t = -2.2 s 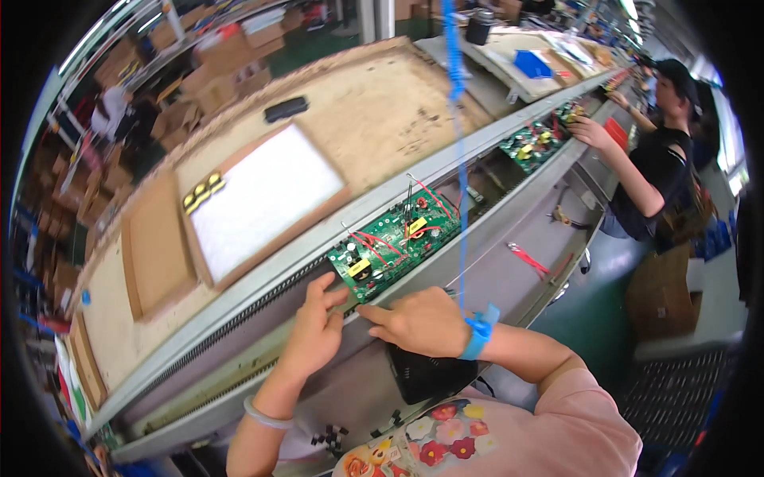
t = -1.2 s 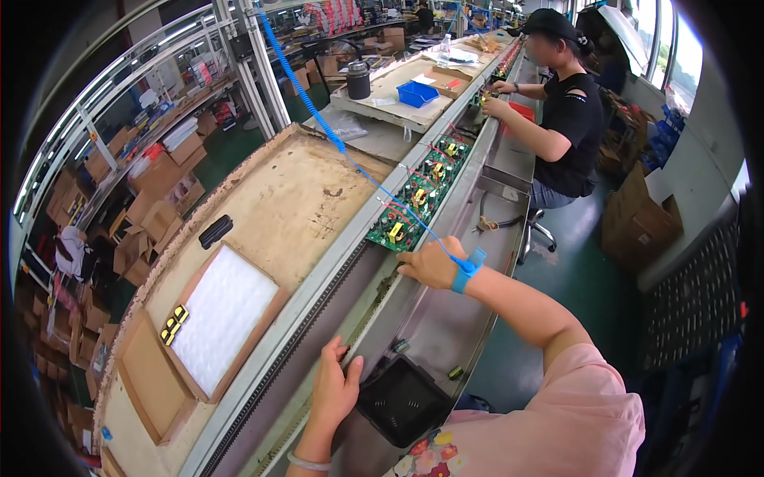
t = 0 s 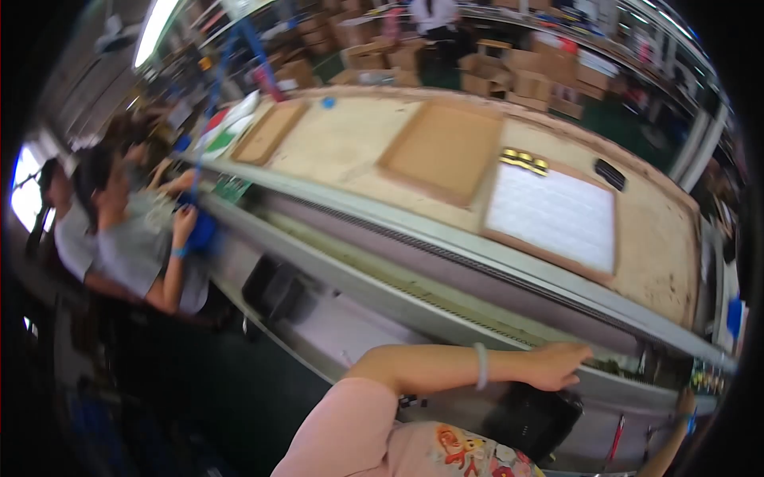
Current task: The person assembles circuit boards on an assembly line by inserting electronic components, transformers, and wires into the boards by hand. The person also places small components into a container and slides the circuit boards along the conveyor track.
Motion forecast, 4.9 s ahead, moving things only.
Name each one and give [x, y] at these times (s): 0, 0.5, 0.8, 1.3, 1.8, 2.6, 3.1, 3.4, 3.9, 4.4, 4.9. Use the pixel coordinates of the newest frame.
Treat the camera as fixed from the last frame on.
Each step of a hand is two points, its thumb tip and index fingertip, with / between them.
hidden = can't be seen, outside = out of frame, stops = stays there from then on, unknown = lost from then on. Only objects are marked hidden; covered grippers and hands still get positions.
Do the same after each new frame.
green circuit board with yellow transformers: [707, 379] [701, 374] [709, 368] [695, 374] [691, 362] stops
black plastic bin with components: [534, 420] [534, 420] [534, 420] [534, 420] [534, 420] [534, 420] [534, 420] [539, 419] [541, 393] [513, 397] [518, 414]
single red wire: hidden [354, 384] [354, 384] [363, 386] [370, 388] [413, 408] [384, 348] [370, 352] stops
small bunch of red wires: [616, 439] [616, 439] [616, 439] [616, 439] [616, 426] [534, 383] [386, 347] [369, 352] stops
left hand: [570, 381]/[585, 357] [463, 309]/[468, 289] [261, 239]/[259, 232] [346, 375]/[348, 369] [345, 379]/[351, 377] [404, 379]/[429, 368] [364, 351]/[383, 337] [377, 401]/[397, 382] [430, 418]/[448, 395] [435, 438]/[456, 432] [433, 432]/[438, 425]
right hand: [682, 386]/[684, 379] [680, 352]/[690, 343] [683, 382]/[687, 375] [671, 383]/[677, 374] [618, 438]/[623, 434] [547, 405]/[554, 391] [583, 397]/[596, 385] [557, 431]/[564, 429] [565, 399]/[573, 411] [548, 395]/[557, 404] [548, 410]/[553, 412]

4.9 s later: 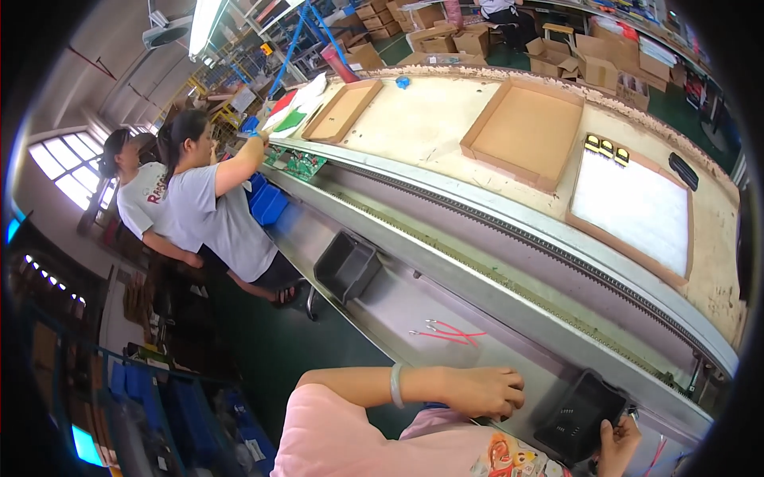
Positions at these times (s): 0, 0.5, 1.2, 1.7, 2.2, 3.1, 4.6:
black plastic bin with components: [581, 417] [587, 400] [587, 400] [587, 400] [587, 400] [587, 400] [585, 410]
black four-pin component: hidden hidden hidden [585, 416] [580, 399] hidden hidden
left hand: [494, 423]/[501, 417] [527, 405]/[525, 397] [548, 392]/[553, 377] [545, 385]/[557, 373] [561, 393]/[580, 378] [567, 400]/[589, 382] [574, 425]/[580, 420]
right hand: [607, 419]/[610, 421] [573, 425]/[577, 405] [569, 422]/[568, 405] [591, 419]/[598, 396] [589, 409]/[602, 384] [577, 411]/[575, 392] [629, 380]/[635, 382]

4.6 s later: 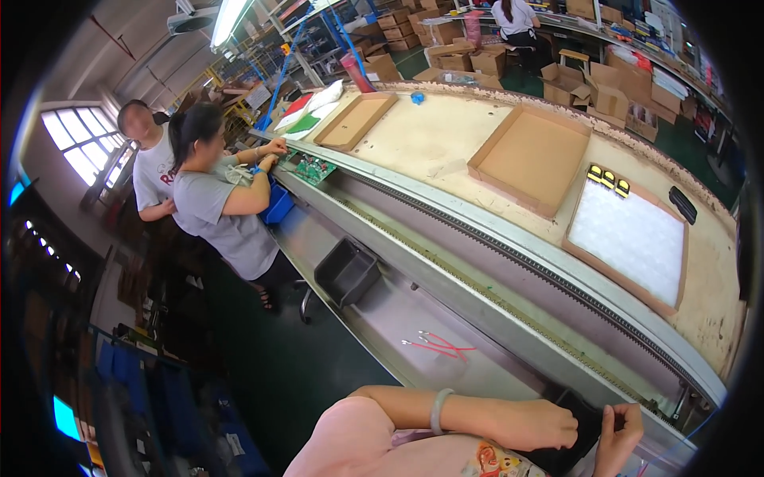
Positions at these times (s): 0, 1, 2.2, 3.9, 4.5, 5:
black plastic bin with components: [565, 432] [558, 433] [556, 427] [551, 431] [551, 434] [556, 391]
left hand: [553, 446]/[559, 441] [551, 408]/[538, 395] [546, 401]/[516, 411] [547, 403]/[515, 412] [549, 414]/[518, 413] [537, 359]/[529, 371]
right hand: [610, 406]/[616, 409] [600, 416]/[612, 422] [585, 426]/[598, 425] [587, 425]/[597, 427] [599, 431]/[608, 426] [621, 416]/[632, 397]

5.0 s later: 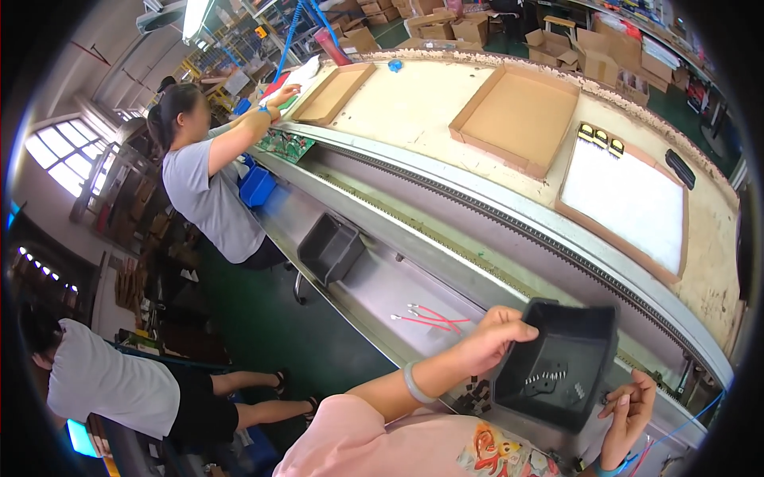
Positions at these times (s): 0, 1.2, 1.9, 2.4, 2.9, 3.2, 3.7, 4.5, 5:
green circuit board with black and red leads: [290, 145] [290, 145] [290, 145] [290, 145] [293, 146] [295, 147] [295, 148] [353, 174] [353, 174]
black plastic bin with components: [556, 364] [552, 361] [558, 404] stops
left hand: [534, 330]/[526, 343] [532, 331]/[516, 346] [479, 282]/[468, 283] [330, 169]/[327, 163] [328, 167]/[321, 161] [329, 167]/[322, 161] [326, 166]/[320, 161] [389, 209]/[383, 229] [301, 199]/[297, 192]
right hand: [625, 390]/[636, 369] [613, 391]/[617, 380] [605, 385]/[614, 384] [646, 367]/[634, 385] [655, 364]/[638, 388] [654, 366]/[637, 390] [656, 366]/[639, 389] [650, 371]/[640, 384] [649, 371]/[637, 373]

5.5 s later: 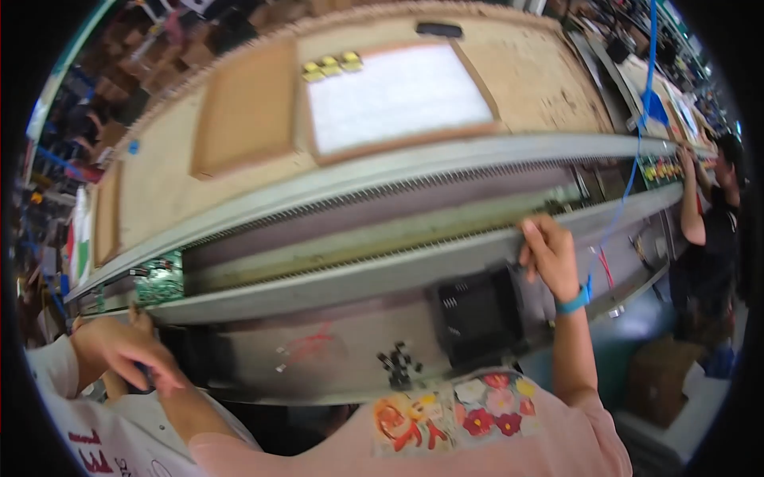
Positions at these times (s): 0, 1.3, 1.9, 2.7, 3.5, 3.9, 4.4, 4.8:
green circuit board with black and red leads: [159, 278] [189, 253] [199, 255] [227, 231] [332, 225] [362, 217] [357, 214] [349, 219]
black plastic bin with components: [479, 315] [213, 352] [227, 372] [440, 316] [476, 327] [483, 324] stops
left hand: [149, 307]/[145, 298] [167, 288]/[158, 275] [173, 290]/[165, 277] [174, 288]/[172, 275] [260, 275]/[250, 259] [290, 272]/[281, 257] [284, 271]/[280, 262] [279, 267]/[280, 257]
right hand: [531, 224]/[523, 233] [218, 327]/[184, 272] [243, 342]/[197, 292] [444, 292]/[425, 237] [482, 298]/[492, 266] [428, 324]/[430, 313] [427, 320]/[427, 308] [435, 322]/[435, 311]

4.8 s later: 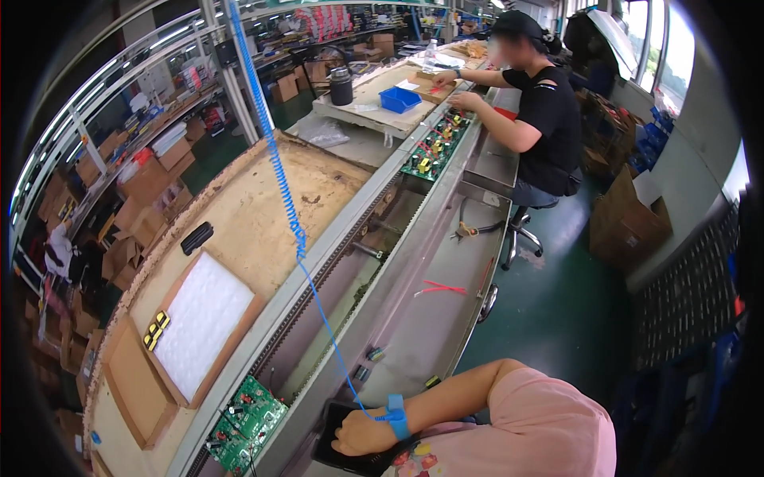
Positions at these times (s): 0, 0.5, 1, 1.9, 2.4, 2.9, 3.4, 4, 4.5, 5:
black four-pin component: hidden hidden hidden [337, 446] [334, 443] [329, 431] [332, 456] hidden hidden hidden
left hand: outside/[232, 472] outside/[234, 469] [250, 476]/[235, 473] [250, 432]/[244, 432] [255, 443]/[246, 439] [261, 447]/[250, 443] [345, 468]/[322, 461] [277, 471]/[268, 470] [160, 353]/[152, 334] [153, 350]/[149, 337]
right hand: [354, 447]/[348, 440] [378, 434]/[364, 434] [389, 435]/[378, 437] [346, 446]/[333, 438] [340, 440]/[327, 433] [341, 436]/[321, 426] [346, 456]/[321, 447] [365, 436]/[347, 431] [191, 313]/[185, 305] [177, 325]/[160, 318]

